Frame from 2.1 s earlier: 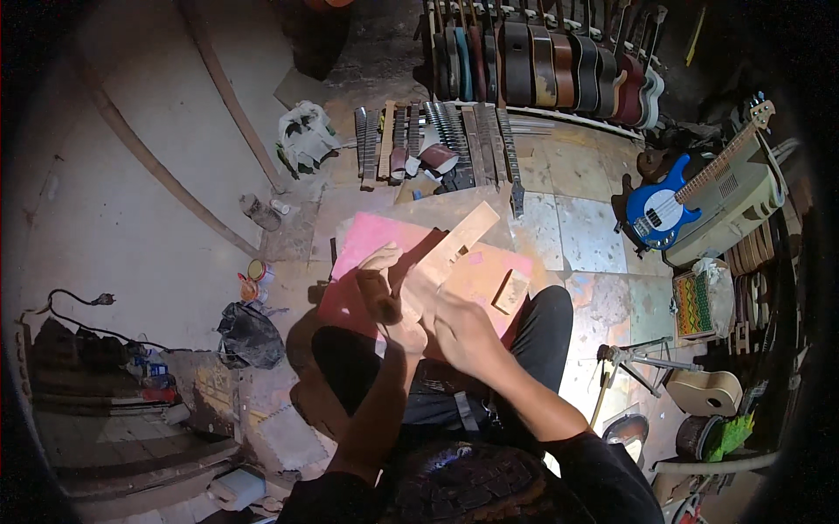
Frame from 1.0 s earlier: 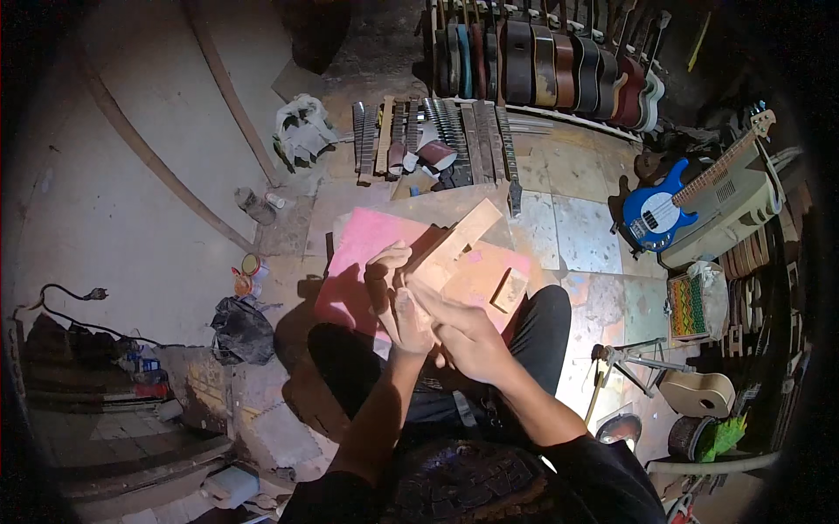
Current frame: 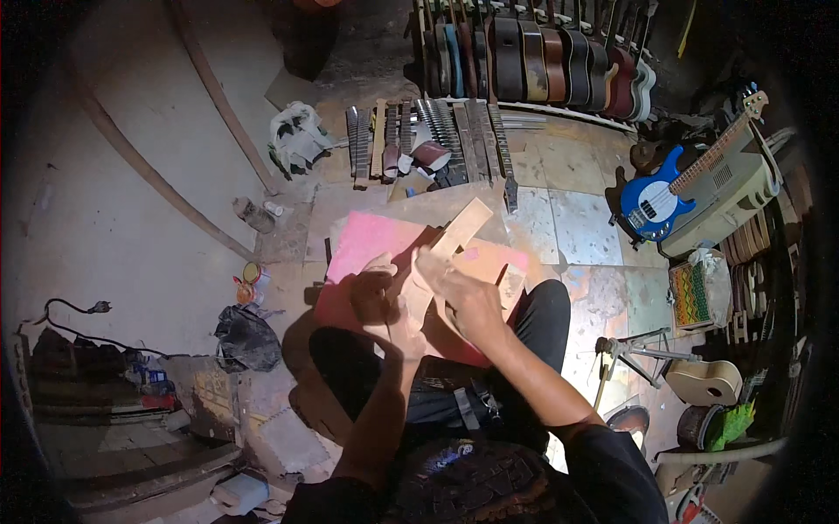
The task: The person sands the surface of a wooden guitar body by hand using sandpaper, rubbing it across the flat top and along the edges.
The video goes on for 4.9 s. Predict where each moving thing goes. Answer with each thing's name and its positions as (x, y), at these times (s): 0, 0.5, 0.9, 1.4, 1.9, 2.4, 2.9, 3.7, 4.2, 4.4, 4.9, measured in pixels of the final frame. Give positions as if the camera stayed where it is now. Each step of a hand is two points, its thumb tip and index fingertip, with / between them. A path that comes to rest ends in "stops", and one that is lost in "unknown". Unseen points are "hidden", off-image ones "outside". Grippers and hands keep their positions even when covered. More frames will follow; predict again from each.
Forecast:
unfinished wooden guitar body: (434, 262) (440, 263) (436, 264) (442, 265) (439, 262) (444, 267) (439, 264) (431, 256) (429, 251) (416, 257) (414, 253)
piece of sandpaper: (423, 265) (424, 276) (427, 278) (446, 287) (424, 275) (426, 281) (421, 281) (481, 214) (412, 254) (442, 288) (421, 253)
left hand: (389, 305)/(378, 279) (406, 301)/(401, 278) (405, 302)/(405, 288) (411, 294)/(418, 290) (414, 305)/(408, 287) (421, 310)/(389, 274) (401, 309)/(382, 286) (394, 287)/(374, 263) (396, 288)/(380, 256) (383, 279)/(357, 250) (382, 271)/(358, 243)
right hand: (456, 292)/(425, 262) (451, 301)/(425, 275) (453, 308)/(429, 274) (466, 311)/(440, 270) (447, 312)/(423, 274) (449, 302)/(426, 279) (446, 301)/(420, 275) (500, 242)/(487, 206) (447, 281)/(409, 244) (468, 290)/(433, 277) (451, 280)/(416, 244)

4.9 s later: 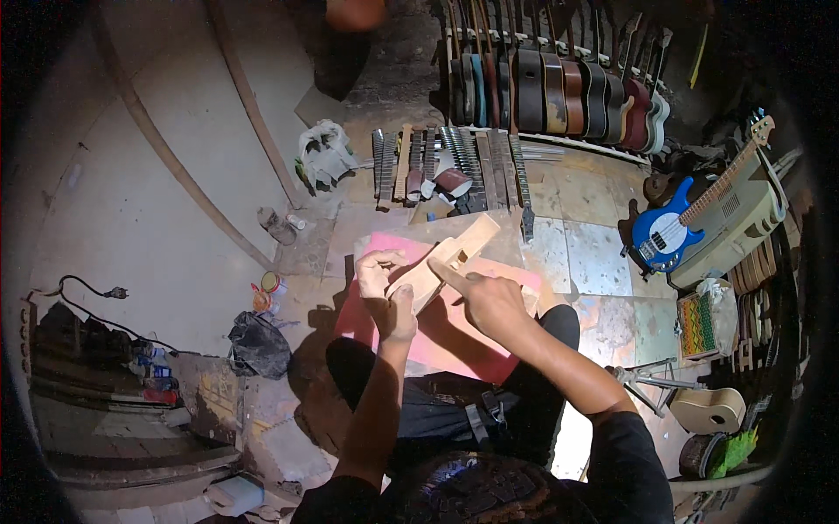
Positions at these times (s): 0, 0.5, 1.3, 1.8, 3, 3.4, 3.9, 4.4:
unfinished wooden guitar body: (439, 269) (423, 263) (401, 259) (403, 261) (427, 253) (433, 250) (435, 251) (425, 255)
piece of sandpaper: (443, 270) (488, 319) (486, 351) (484, 358) (430, 265) (418, 260) (429, 256) (397, 262)
left hand: (409, 283)/(387, 256) (370, 267)/(360, 259) (380, 251)/(365, 238) (338, 241)/(349, 241) (391, 280)/(377, 258) (404, 285)/(391, 261) (406, 285)/(382, 262) (380, 296)/(364, 270)
right hand: (469, 297)/(440, 261) (506, 329)/(486, 312) (497, 361)/(481, 348) (498, 371)/(481, 355) (445, 285)/(447, 246) (436, 294)/(420, 259) (431, 288)/(431, 254) (420, 303)/(397, 260)

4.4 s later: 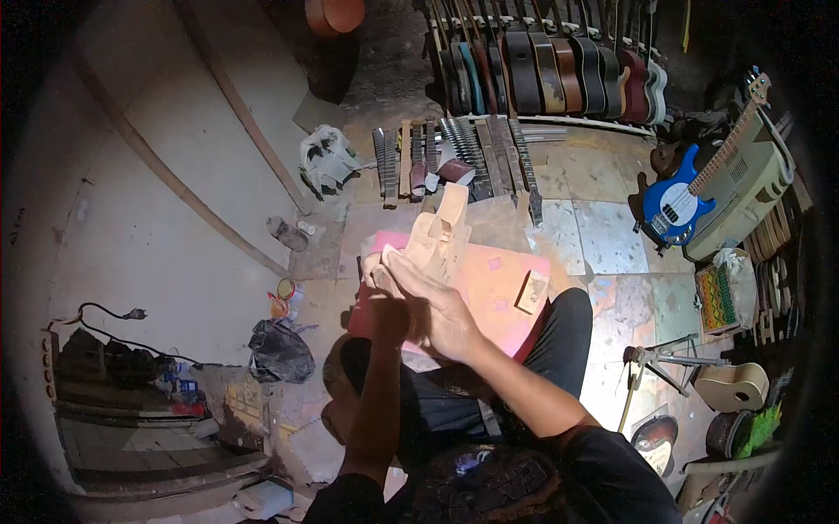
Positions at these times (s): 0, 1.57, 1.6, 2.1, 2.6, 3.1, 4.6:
unfinished wooden guitar body: (430, 249) (450, 247) (450, 250) (464, 237) (477, 246) stops
piece of sandpaper: (392, 258) (472, 245) (475, 240) (464, 246) (479, 263) (485, 257) (519, 249)
left hand: (388, 292)/(371, 269) (473, 243)/(451, 221) (471, 244)/(450, 225) (469, 264)/(461, 251) (486, 267)/(474, 240) (498, 268)/(479, 237) (478, 275)/(458, 215)
right hand: (418, 297)/(392, 256) (475, 268)/(464, 233) (482, 264)/(470, 229) (500, 286)/(464, 248) (508, 313)/(466, 273) (506, 298)/(473, 262) (530, 303)/(506, 259)

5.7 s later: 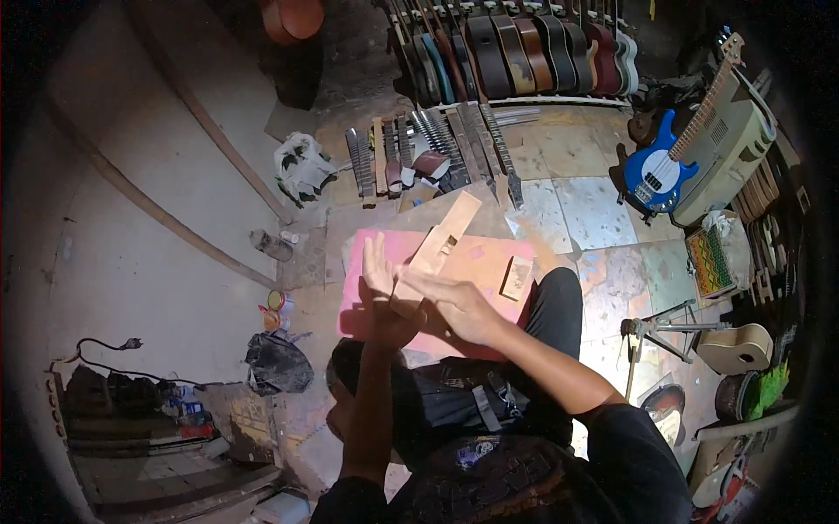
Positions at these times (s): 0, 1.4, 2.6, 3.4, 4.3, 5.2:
unfinished wooden guitar body: (433, 258) (373, 237) (386, 233) (374, 249) (378, 256) (387, 261)
piece of sandpaper: (406, 279) (476, 293) (481, 292) (473, 298) stops
left hand: (430, 302)/(363, 242) (305, 210)/(278, 215) (338, 234)/(320, 232) (314, 238)/(292, 245) (295, 257)/(297, 250) (351, 261)/(351, 267)
right hand: (434, 290)/(411, 266) (481, 306)/(466, 290) (482, 288)/(479, 294) (478, 303)/(471, 300) (480, 306)/(469, 302) (483, 301)/(476, 298)

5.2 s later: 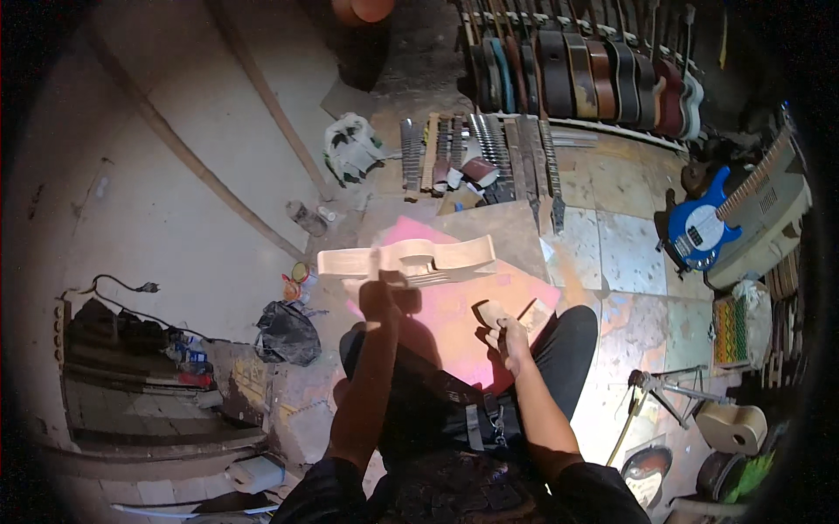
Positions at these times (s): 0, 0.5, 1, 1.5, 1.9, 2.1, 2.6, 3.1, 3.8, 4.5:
unfinished wooden guitar body: (413, 265) (417, 273) (416, 281) (446, 277) (438, 270) stops
piece of sandpaper: (492, 314) (513, 309) (513, 311) (525, 306) (484, 311) (468, 320) (445, 300) (475, 312) (486, 320) (484, 324)
small wooden sanding block: (535, 316) (535, 316) (535, 316) (535, 316) (535, 316) (535, 316) (518, 333) (483, 324) (492, 329) (485, 332)
left hand: (378, 256)/(377, 261) (331, 277)/(347, 265) (352, 308)/(359, 299) (387, 292)/(392, 292) (409, 289)/(395, 289) (464, 312)/(460, 315) (430, 293)/(434, 294) (461, 306)/(455, 304) stops
right hand: (500, 323)/(495, 318) (516, 317)/(513, 314) (518, 319)/(515, 321) (531, 316)/(527, 312) (492, 325)/(489, 318) (474, 325)/(472, 321) (527, 340)/(519, 321) (487, 312)/(484, 298) (506, 303)/(491, 308) (500, 311)/(488, 312)

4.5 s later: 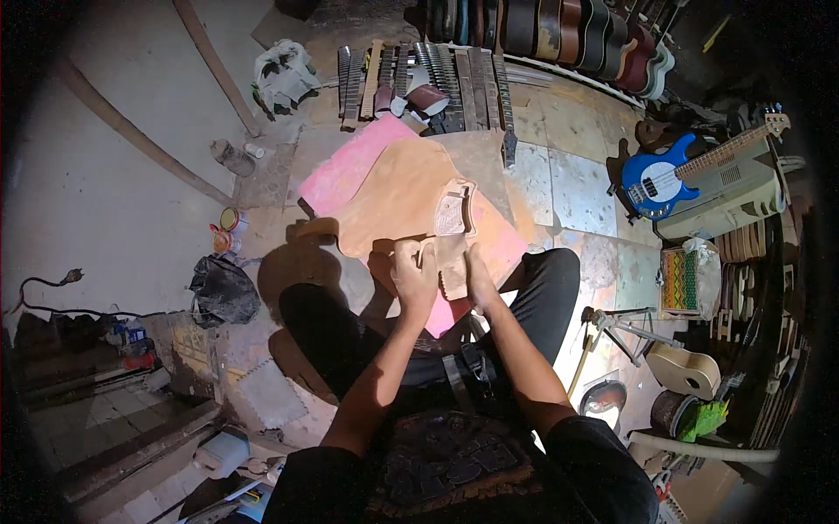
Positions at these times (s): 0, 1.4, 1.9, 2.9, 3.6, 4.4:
piece of sandpaper: (450, 262) (449, 270) (450, 271) (451, 274) (441, 286) (411, 236)
small wooden sanding block: (454, 272) (453, 279) (454, 280) (454, 283) (442, 289) (411, 238)
left hand: (429, 246)/(417, 247) (437, 252)/(418, 236) (438, 256)/(429, 248) (434, 258)/(431, 250) (424, 276)/(423, 251) (376, 200)/(358, 198)
right hand: (465, 247)/(449, 249) (465, 249)/(445, 264) (462, 250)/(440, 260) (476, 256)/(448, 262) (457, 262)/(424, 269) (416, 247)/(401, 233)

